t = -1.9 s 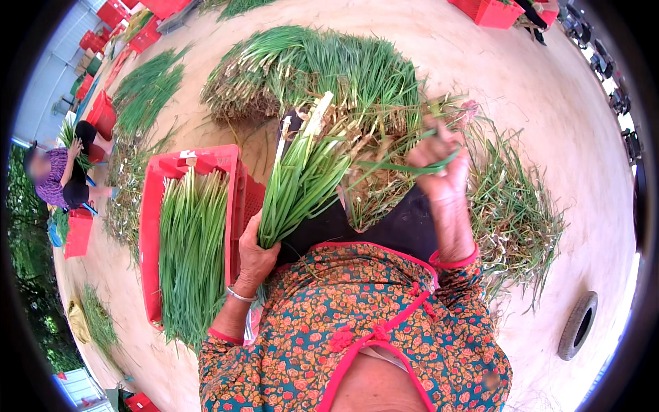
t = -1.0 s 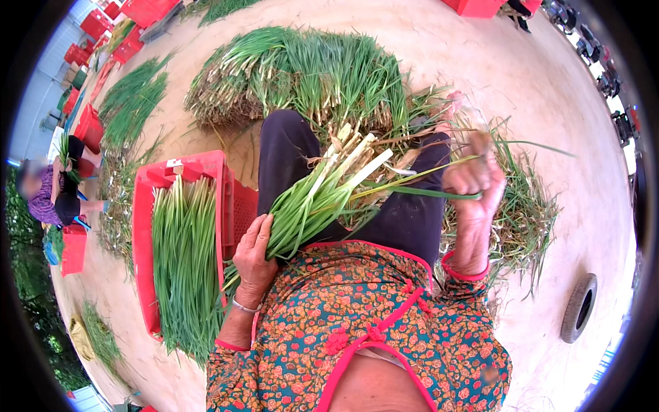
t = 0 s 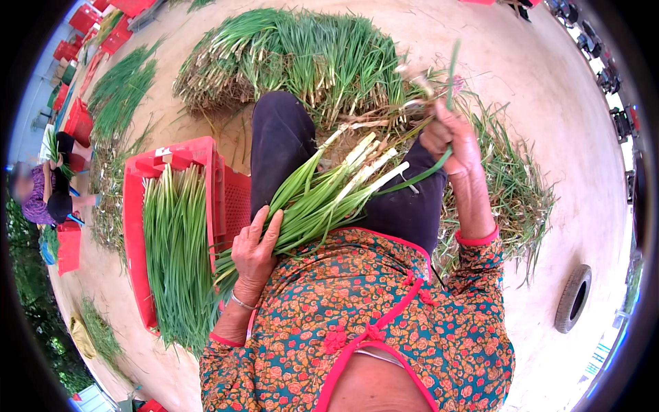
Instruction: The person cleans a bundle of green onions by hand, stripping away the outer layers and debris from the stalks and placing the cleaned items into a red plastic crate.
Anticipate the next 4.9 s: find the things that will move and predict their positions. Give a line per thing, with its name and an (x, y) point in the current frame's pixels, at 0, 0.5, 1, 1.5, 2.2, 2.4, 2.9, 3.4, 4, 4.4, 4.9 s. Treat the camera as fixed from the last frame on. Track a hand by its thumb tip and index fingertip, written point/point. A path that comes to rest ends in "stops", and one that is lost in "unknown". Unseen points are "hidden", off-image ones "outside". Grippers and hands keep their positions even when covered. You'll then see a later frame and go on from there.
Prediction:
bunch of green onions: (314, 204) (312, 205) (318, 199) (265, 192) (287, 193) (276, 187) (279, 186) (297, 170) (264, 177) (270, 172) (266, 172)
left hand: (270, 234)/(280, 213) (271, 233)/(282, 211) (272, 242)/(276, 213) (269, 266)/(269, 245) (277, 257)/(272, 234) (276, 258)/(269, 233) (276, 250)/(270, 228) (281, 245)/(274, 216) (261, 241)/(252, 216) (265, 235)/(257, 211) (266, 241)/(256, 219)
right hand: (437, 103)/(429, 114) (314, 165)/(316, 172) (406, 118)/(403, 120) (436, 146)/(445, 133) (383, 57)/(381, 64) (399, 51)/(403, 52) (323, 153)/(327, 146) (404, 83)/(406, 76) (340, 131)/(330, 117) (302, 145)/(304, 138) (415, 117)/(420, 106)

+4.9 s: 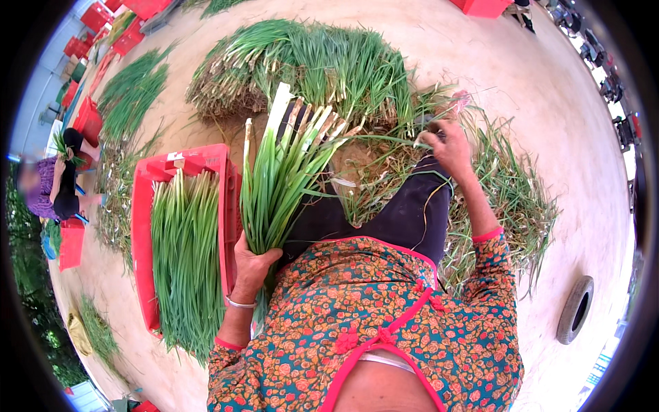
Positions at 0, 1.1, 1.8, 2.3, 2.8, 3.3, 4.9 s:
bunch of green onions: (280, 182) (298, 187) (301, 185) (291, 202) (299, 196) (288, 205) (276, 197)
right hand: (424, 133)/(429, 121) (372, 138)/(376, 136) (401, 132)/(401, 127) (335, 197)/(323, 190) (451, 103)/(449, 101) (320, 209)/(310, 198) (314, 19)/(319, 19)

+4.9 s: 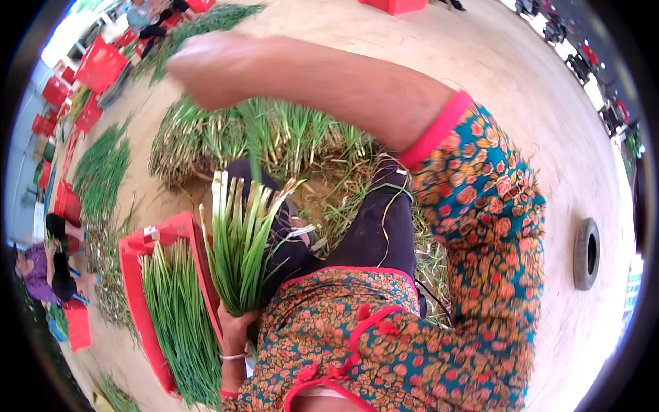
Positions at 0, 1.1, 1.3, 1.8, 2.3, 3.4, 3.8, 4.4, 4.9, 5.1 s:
left hand: (258, 309)/(244, 286) (259, 303)/(245, 284) (259, 302)/(243, 282) (256, 298)/(240, 277) (252, 291)/(235, 271) (249, 297)/(236, 279) (255, 304)/(244, 287) (258, 300)/(245, 283) stops
right hand: (212, 93)/(218, 89) (245, 191)/(250, 179) (243, 224)/(245, 212) (356, 70)/(354, 72) (245, 216)/(252, 208) (241, 220)/(262, 199) (345, 82)/(347, 94) (247, 223)/(250, 205) (322, 122)/(308, 135) (253, 199)/(263, 182)

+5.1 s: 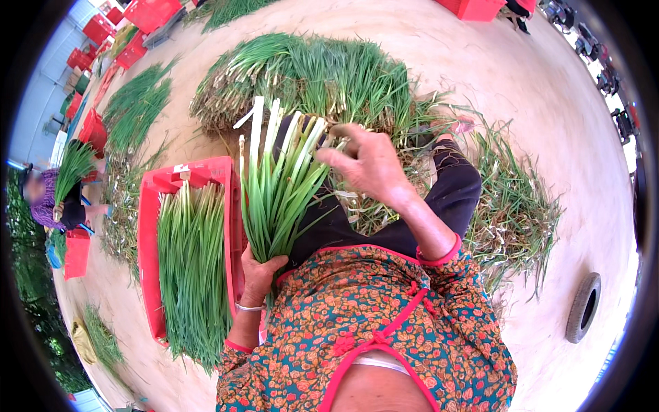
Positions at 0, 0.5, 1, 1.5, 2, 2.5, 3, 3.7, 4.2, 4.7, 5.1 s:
bunch of green onions: (278, 198) (275, 196) (272, 197) (275, 195) (272, 196) (271, 193) (276, 194) (284, 197) (288, 195) (290, 213) (285, 213)
left hand: (284, 259)/(274, 238) (277, 253)/(276, 232) (274, 249)/(277, 228) (270, 247)/(276, 226) (270, 243)/(277, 226) (269, 243)/(280, 229) (276, 248)/(278, 231) (286, 249)/(282, 231) (287, 248)/(281, 227) (283, 267)/(279, 245) (282, 268)/(277, 247)
right hand: (324, 150)/(334, 138) (476, 79)/(465, 77) (306, 164)/(308, 168) (322, 136)/(320, 133) (357, 130)/(351, 133) (324, 232)/(323, 233) (376, 115)/(369, 126) (313, 166)/(324, 170) (328, 158)/(336, 160) (452, 116)/(459, 114) (333, 165)/(345, 152)

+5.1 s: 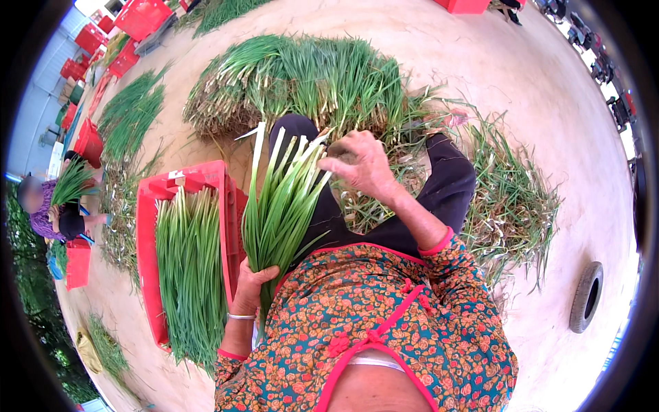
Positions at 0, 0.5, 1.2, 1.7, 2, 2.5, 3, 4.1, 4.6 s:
bunch of green onions: (279, 214) (286, 214) (284, 210) (289, 209) (289, 211) (331, 144) (421, 136) (407, 120) (422, 118)
left hand: (278, 269)/(273, 249) (283, 268)/(277, 247) (282, 268)/(276, 247) (287, 267)/(279, 246) (288, 267)/(280, 246) (329, 203)/(321, 178) (405, 192)/(391, 131) outside (355, 58)/(350, 39)
right hand: (325, 164)/(337, 151) (344, 144)/(343, 150) (328, 140)/(343, 140) (418, 109)/(424, 110) (399, 118)/(408, 130) (371, 159)/(333, 134) (432, 126)/(407, 90) (400, 156)/(380, 109) (430, 163)/(385, 121)

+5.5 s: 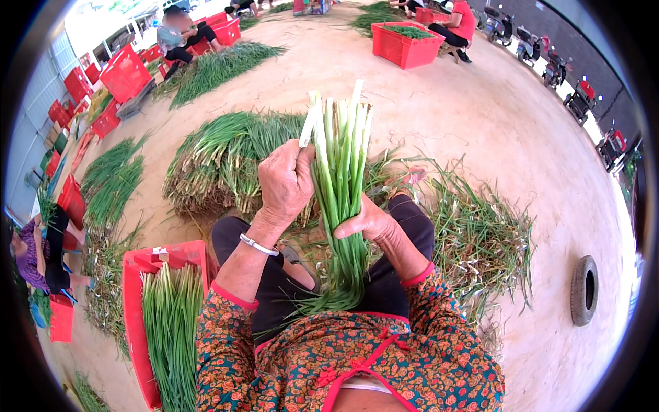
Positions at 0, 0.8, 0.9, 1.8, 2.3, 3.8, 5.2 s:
bunch of green onions: (342, 201) (331, 202) (331, 203) (314, 220) (305, 212) (304, 219) (297, 213)
left hand: (309, 145)/(299, 155) (283, 124)/(280, 140) (235, 102)/(245, 122) (321, 180)/(322, 139) (325, 179)/(318, 160) (335, 278)/(338, 267) (338, 276)/(335, 271)
right hand: (336, 238)/(318, 199) (323, 235)/(312, 205) (324, 233)/(314, 205) (360, 149)/(333, 108) (362, 176)/(332, 153) (326, 232)/(338, 192) (308, 228)/(317, 224)

